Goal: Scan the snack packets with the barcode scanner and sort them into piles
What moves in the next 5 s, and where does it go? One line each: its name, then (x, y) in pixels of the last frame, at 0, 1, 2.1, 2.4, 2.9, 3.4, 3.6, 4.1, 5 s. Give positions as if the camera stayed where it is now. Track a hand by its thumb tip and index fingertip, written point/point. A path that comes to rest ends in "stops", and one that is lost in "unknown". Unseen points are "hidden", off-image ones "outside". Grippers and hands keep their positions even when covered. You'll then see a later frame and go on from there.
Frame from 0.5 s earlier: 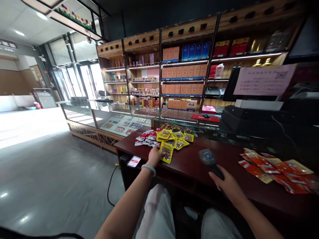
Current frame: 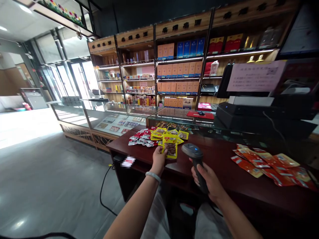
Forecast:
black barcode scanner: (196, 161) (191, 170) (223, 156) (214, 155) (204, 159) (203, 165) (205, 163) (206, 156) (221, 145)
yellow snack packet: (170, 146) hidden hidden (200, 143) stops
yellow snack packet: (176, 142) (176, 142) (176, 142) (178, 139) (184, 148) (185, 154) (181, 152) (185, 139) (203, 136)
right hand: (197, 165)/(192, 163) (191, 173)/(189, 175) (222, 156)/(223, 162) (214, 155)/(215, 162) (204, 160)/(205, 165) (201, 166)/(204, 172) (205, 165)/(207, 171) (207, 157)/(207, 164) (222, 145)/(222, 152)

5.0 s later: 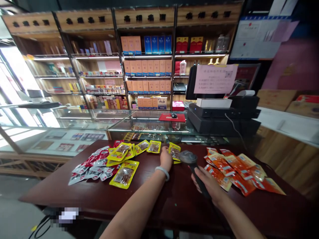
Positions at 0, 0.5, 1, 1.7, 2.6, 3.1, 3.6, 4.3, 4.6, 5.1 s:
black barcode scanner: (193, 166) (199, 168) (206, 165) (188, 165) (210, 178) (203, 177) (190, 174) (203, 182) (208, 180) (213, 183)
yellow snack packet: (175, 148) (184, 153) (201, 151) (201, 154) (201, 154) hidden hidden hidden hidden hidden
yellow snack packet: (173, 155) (175, 150) (192, 148) (188, 151) stops
yellow snack packet: (154, 147) (154, 147) (154, 147) (160, 148) (191, 151) (199, 154) stops
yellow snack packet: (142, 146) (142, 146) (142, 146) (142, 146) (142, 146) (142, 146) (154, 150) (177, 166) (184, 164) (196, 160)
left hand: (171, 152)/(169, 149) (177, 156)/(174, 148) (189, 152)/(183, 145) (160, 151)/(159, 150) (191, 153)/(193, 153) (172, 150)/(168, 145) (155, 153)/(154, 152) (178, 170)/(171, 157) (185, 170)/(178, 157) (196, 162)/(186, 151)
right hand: (194, 168)/(194, 174) (200, 169)/(199, 174) (207, 165)/(202, 167) (189, 167)/(188, 172) (213, 180)/(206, 181) (205, 180)/(200, 181) (192, 175)/(187, 179) (206, 183)/(204, 192) (210, 183)/(208, 190) (216, 186)/(214, 194)

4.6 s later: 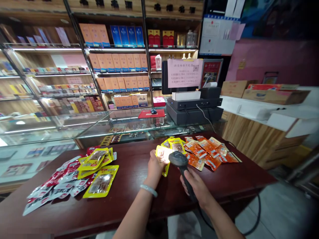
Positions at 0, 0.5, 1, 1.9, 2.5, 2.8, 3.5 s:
black barcode scanner: (182, 167) (188, 169) (177, 173) (162, 185) (183, 178) (196, 175) (165, 176)
yellow snack packet: (163, 158) (175, 151) (177, 155) stops
yellow snack packet: (101, 182) (101, 182) (101, 182) (140, 165) (169, 156) (179, 155) (186, 172)
left hand: (165, 163)/(157, 153) (175, 154)/(166, 145) (143, 164)/(135, 157) (136, 165)/(137, 165) (169, 160)/(169, 157) (183, 160)/(182, 156) (129, 160)/(127, 154)
right hand: (184, 170)/(184, 176) (189, 170)/(189, 178) (178, 176)/(178, 182) (163, 190)/(161, 188) (186, 182)/(183, 184) (197, 180)/(196, 184) (165, 181)/(165, 179)

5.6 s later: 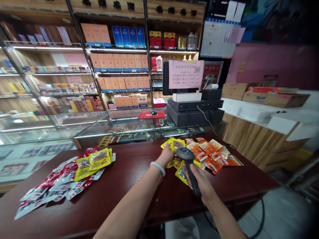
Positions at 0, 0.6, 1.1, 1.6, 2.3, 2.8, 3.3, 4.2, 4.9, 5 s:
black barcode scanner: (189, 163) (157, 172) (150, 178) (160, 173) (181, 167) (169, 167) (136, 171) (156, 166) (160, 165) (157, 165)
yellow snack packet: (176, 145) (176, 154) (176, 154) (176, 154) hidden hidden hidden hidden hidden hidden
yellow snack packet: (100, 158) (95, 160) (99, 163) (138, 163) (174, 146) (181, 150) stops
yellow snack packet: hidden hidden hidden (102, 160) (102, 160) (102, 160) (103, 164) (129, 170) (147, 164) (132, 173)
left hand: (178, 151)/(172, 144) (109, 157)/(96, 153) (107, 169)/(93, 157) (136, 167)/(133, 168) (176, 153)/(174, 148) unknown
right hand: (190, 164)/(189, 172) (158, 175)/(160, 183) (151, 180)/(154, 188) (162, 176)/(160, 182) (183, 167)/(183, 175) (169, 169)/(170, 176) (138, 170)/(140, 179) (158, 166)/(158, 173) (162, 165)/(163, 173) (158, 166)/(160, 174)

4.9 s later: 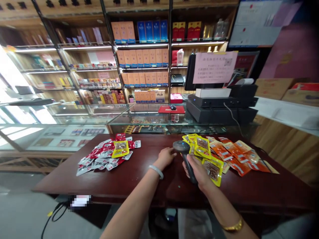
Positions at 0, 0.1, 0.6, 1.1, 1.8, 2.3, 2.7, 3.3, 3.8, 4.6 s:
black barcode scanner: (185, 155) (182, 154) (165, 159) (172, 158) (192, 156) (184, 160) (179, 151) (168, 139) (168, 141) (154, 147)
yellow snack packet: (189, 146) (178, 150) (178, 150) (178, 150) hidden hidden hidden hidden hidden hidden
yellow snack packet: (120, 148) (120, 148) (122, 148) (148, 149) (182, 148) stops
red and white snack packet: (135, 144) (135, 144) (135, 144) (135, 144) (135, 144) (165, 159) (159, 148) (157, 132) (158, 135) (161, 135)
left hand: (176, 154)/(175, 150) (165, 152)/(163, 147) (124, 154)/(116, 153) (141, 152)/(141, 154) (177, 150)/(178, 149) (161, 162)/(157, 152) (152, 145)/(153, 147) (152, 133)/(153, 137) (159, 140)/(160, 140) (135, 147)/(134, 145)
right hand: (187, 154)/(187, 162) (184, 155)/(184, 163) (168, 160)/(168, 169) (174, 158)/(174, 166) (194, 155)/(193, 163) (187, 159)/(186, 167) (182, 151)/(181, 158) (169, 136)/(171, 143) (170, 138)/(171, 144) (154, 145)/(155, 150)

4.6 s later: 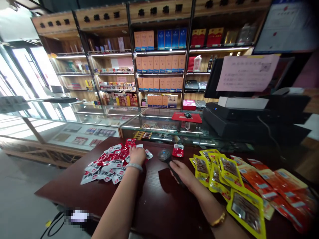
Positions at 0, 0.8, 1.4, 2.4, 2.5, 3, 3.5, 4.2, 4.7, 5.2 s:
black barcode scanner: (169, 162) (176, 159) (176, 158) (176, 159) (176, 159) (167, 166) (174, 160) (175, 159) (171, 162) (172, 162)
red and white snack packet: (147, 154) (158, 144) (176, 148) (182, 154) (182, 154) (182, 154) (182, 154) hidden hidden hidden
red and white snack packet: hidden hidden hidden hidden hidden (145, 156) (156, 156) (165, 156) (182, 155) (182, 155)
red and white snack packet: hidden hidden hidden hidden hidden hidden hidden (138, 158) (141, 158) (154, 158)
left hand: (146, 157)/(144, 154) (157, 141)/(156, 141) (169, 151)/(166, 142) (151, 151)/(145, 148) (150, 149)/(143, 145) (154, 158)/(155, 153) (156, 162)/(149, 157) (164, 159)/(161, 155) (145, 160)/(138, 155) (153, 164)/(147, 158)
right hand: (170, 161)/(169, 166) (177, 158)/(176, 166) (178, 157)/(177, 165) (177, 159)/(178, 167) (177, 159)/(177, 167) (169, 166)/(168, 173) (176, 160)/(175, 167) (177, 159)/(177, 166) (173, 163)/(173, 170) (173, 162)/(174, 169)

